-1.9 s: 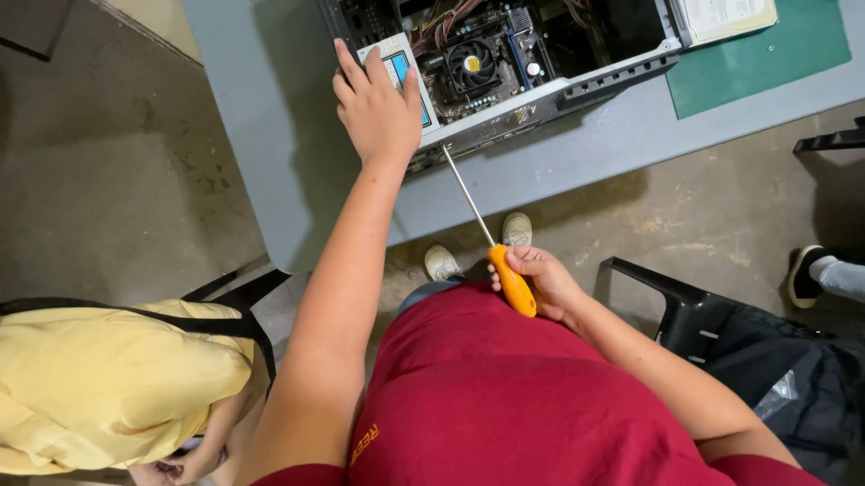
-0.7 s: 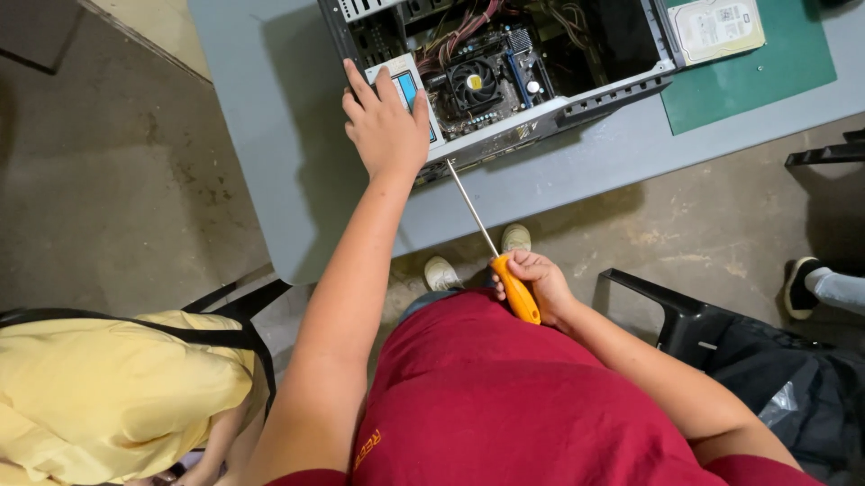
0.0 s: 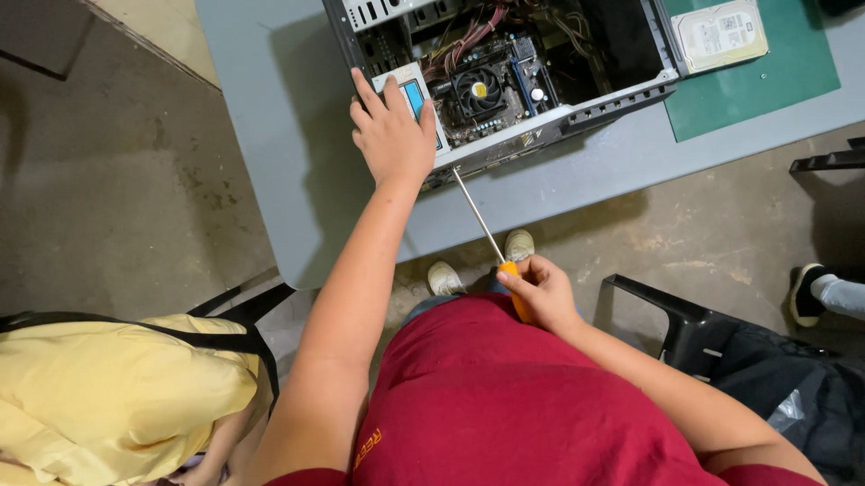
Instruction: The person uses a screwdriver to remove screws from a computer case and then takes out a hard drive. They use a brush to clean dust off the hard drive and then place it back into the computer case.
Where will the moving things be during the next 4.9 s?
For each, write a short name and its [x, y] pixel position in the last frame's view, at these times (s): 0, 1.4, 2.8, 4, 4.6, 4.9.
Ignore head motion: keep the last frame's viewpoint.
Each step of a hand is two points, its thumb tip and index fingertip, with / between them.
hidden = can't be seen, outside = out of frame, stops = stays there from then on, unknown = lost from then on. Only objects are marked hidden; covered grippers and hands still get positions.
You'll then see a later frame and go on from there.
orange-handled screwdriver: [503, 262] [504, 261] [515, 264] [783, 177] [780, 176] [781, 168]
small metal screw: [764, 76] [764, 76] hidden hidden [749, 100] [747, 90]
left hand: [427, 103]/[389, 81] [430, 103]/[391, 80] [426, 112]/[393, 86] [755, 89]/[771, 80] [769, 89]/[763, 95] [763, 78]/[758, 85]
right hand: [501, 274]/[516, 282] [509, 274]/[508, 274] [521, 267]/[515, 280] [785, 177]/[765, 191] [783, 179]/[772, 195] [780, 174]/[775, 192]

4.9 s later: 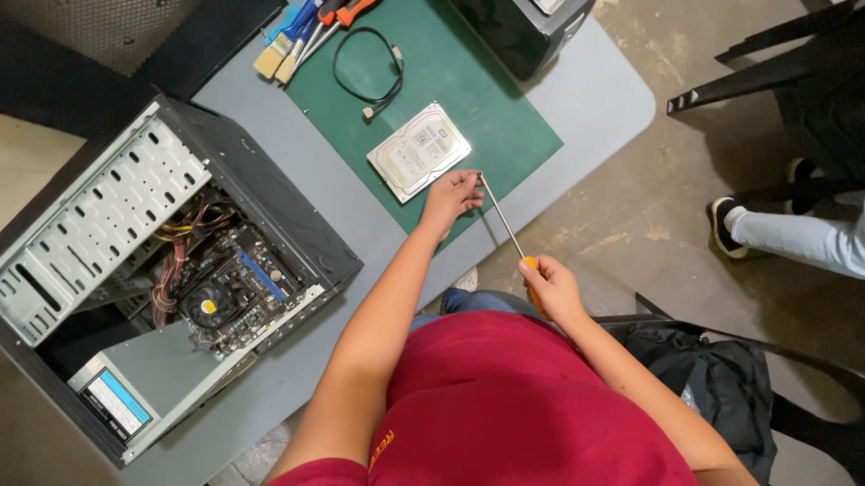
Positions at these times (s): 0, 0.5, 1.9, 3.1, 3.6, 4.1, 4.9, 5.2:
orange-handled screwdriver: [523, 257] [520, 259] [516, 259] [519, 258] [518, 256] [518, 255] [503, 252] [476, 275]
small metal screw: [480, 175] [467, 184] [456, 186] [456, 177] [455, 177] [455, 177] [436, 171] [396, 202]
left hand: [472, 176]/[479, 175] [462, 182]/[467, 179] [452, 178]/[459, 171] [450, 173]/[458, 169] [450, 172]/[459, 169] [449, 172]/[458, 169] [416, 165]/[443, 155] [358, 185]/[392, 168]
right hand: [522, 265]/[526, 281] [520, 269]/[527, 278] [518, 272]/[523, 274] [520, 269]/[525, 272] [518, 268]/[525, 270] [518, 267]/[525, 268] [503, 263]/[508, 261] [478, 288]/[483, 282]

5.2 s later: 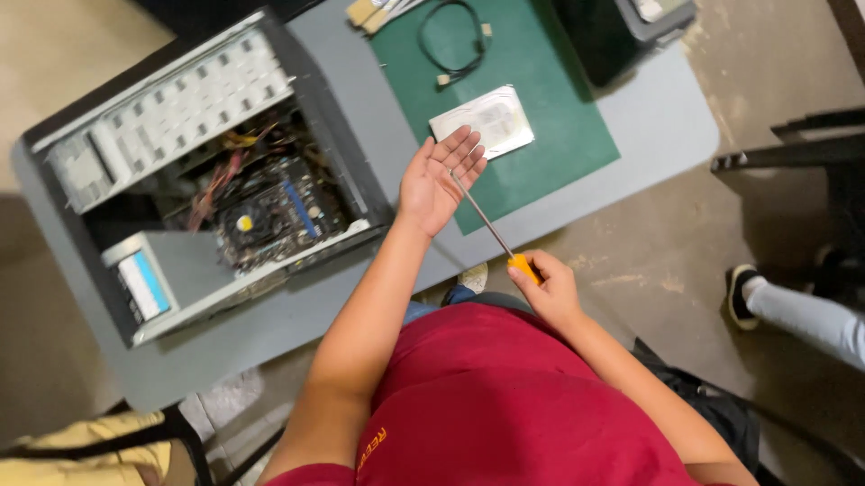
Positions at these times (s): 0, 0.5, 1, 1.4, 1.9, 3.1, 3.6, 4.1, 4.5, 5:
orange-handled screwdriver: [512, 257] [379, 336] [289, 379] [260, 380] [251, 383] [238, 397] [231, 404] [228, 406] [233, 401] [239, 398]
small metal screw: [450, 171] [298, 275] [206, 336] [184, 327] [182, 321] [175, 324] [166, 329] stops
left hand: [430, 137]/[467, 129] [248, 265]/[287, 247] [189, 334]/[220, 315] [176, 335]/[204, 317] [182, 330]/[214, 318] [169, 331]/[198, 317] [172, 328]/[181, 324] [169, 327]/[179, 323] [162, 331]/[172, 325] [164, 332]/[171, 329]
right hand: [512, 269]/[517, 265] [382, 353]/[387, 343] [288, 392]/[298, 385] [262, 393]/[271, 386] [252, 397]/[261, 391] [239, 411]/[248, 409] [231, 416]/[242, 416] [228, 419]/[238, 419] [231, 416]/[238, 417] [239, 413]/[245, 412]

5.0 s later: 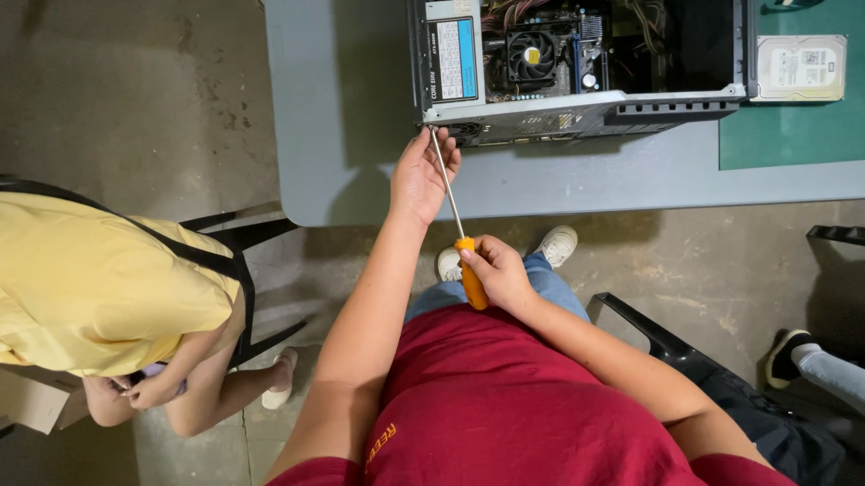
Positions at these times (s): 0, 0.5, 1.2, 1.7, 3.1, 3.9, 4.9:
orange-handled screwdriver: [462, 236] [470, 236] [471, 236] [479, 234] [482, 231] [440, 251] [444, 250]
small metal screw: [431, 128] [433, 128] [431, 127] [431, 130] [433, 133] hidden [419, 143]
left hand: [426, 130]/[434, 131] [425, 129]/[433, 133] [407, 125]/[430, 136] [414, 104]/[409, 111] [426, 133]/[437, 103] [434, 120]/[438, 107] [431, 118]/[440, 101]
right hand: [460, 252]/[459, 255] [461, 256]/[464, 249] [473, 248]/[471, 251] [480, 247]/[479, 251] [492, 233]/[474, 241] [442, 267]/[433, 253] [439, 262]/[441, 244]

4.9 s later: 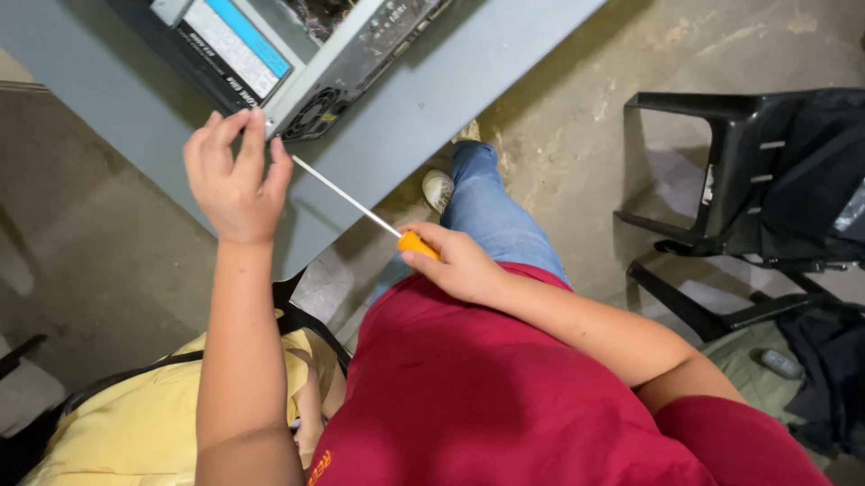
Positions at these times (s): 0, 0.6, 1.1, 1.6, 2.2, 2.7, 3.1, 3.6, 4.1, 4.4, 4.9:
orange-handled screwdriver: [400, 236] [411, 213] [410, 211] [416, 209] [422, 205] [416, 205] [413, 215] [409, 229] [403, 234] [407, 233] [410, 231]
small metal screw: [293, 158] [288, 140] [286, 140] [293, 137] [301, 137] [300, 137] [305, 137] stops
left hand: [273, 135]/[260, 114] [264, 142]/[254, 124] [266, 144]/[253, 125] [271, 149]/[252, 127] [189, 67]/[133, 34] [196, 45]/[144, 32] [197, 45]/[142, 32] [203, 45]/[154, 36] stops
right hand: [401, 255]/[396, 229] [414, 232]/[407, 203] [417, 233]/[413, 203] [423, 228]/[435, 217] [434, 235]/[434, 219] [433, 215]/[419, 229] [426, 220]/[427, 238] [421, 229]/[410, 242] [415, 242]/[410, 260] [412, 262]/[419, 249] [418, 245]/[429, 252]

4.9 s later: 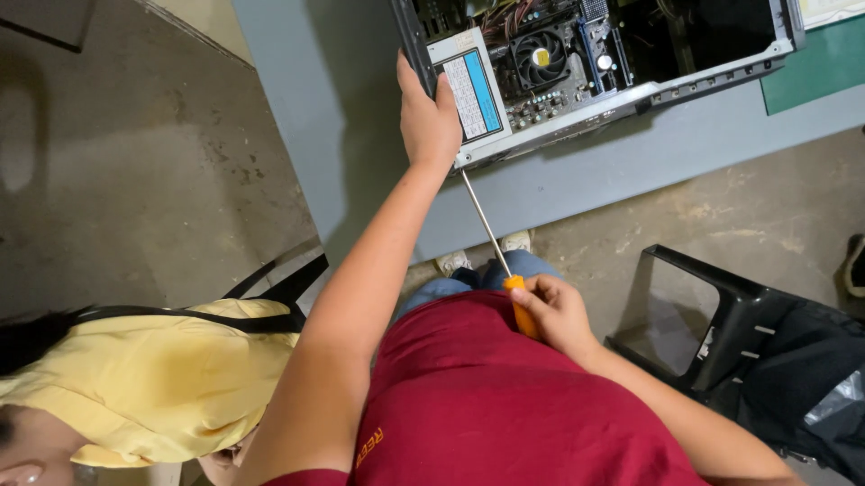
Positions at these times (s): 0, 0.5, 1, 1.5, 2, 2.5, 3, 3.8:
right hand: [514, 289]/[518, 299] [505, 298]/[495, 297] [523, 285]/[500, 292] [519, 284]/[502, 297] [517, 289]/[500, 297] [515, 281]/[500, 295] [502, 289]/[503, 305] [513, 276]/[498, 291]

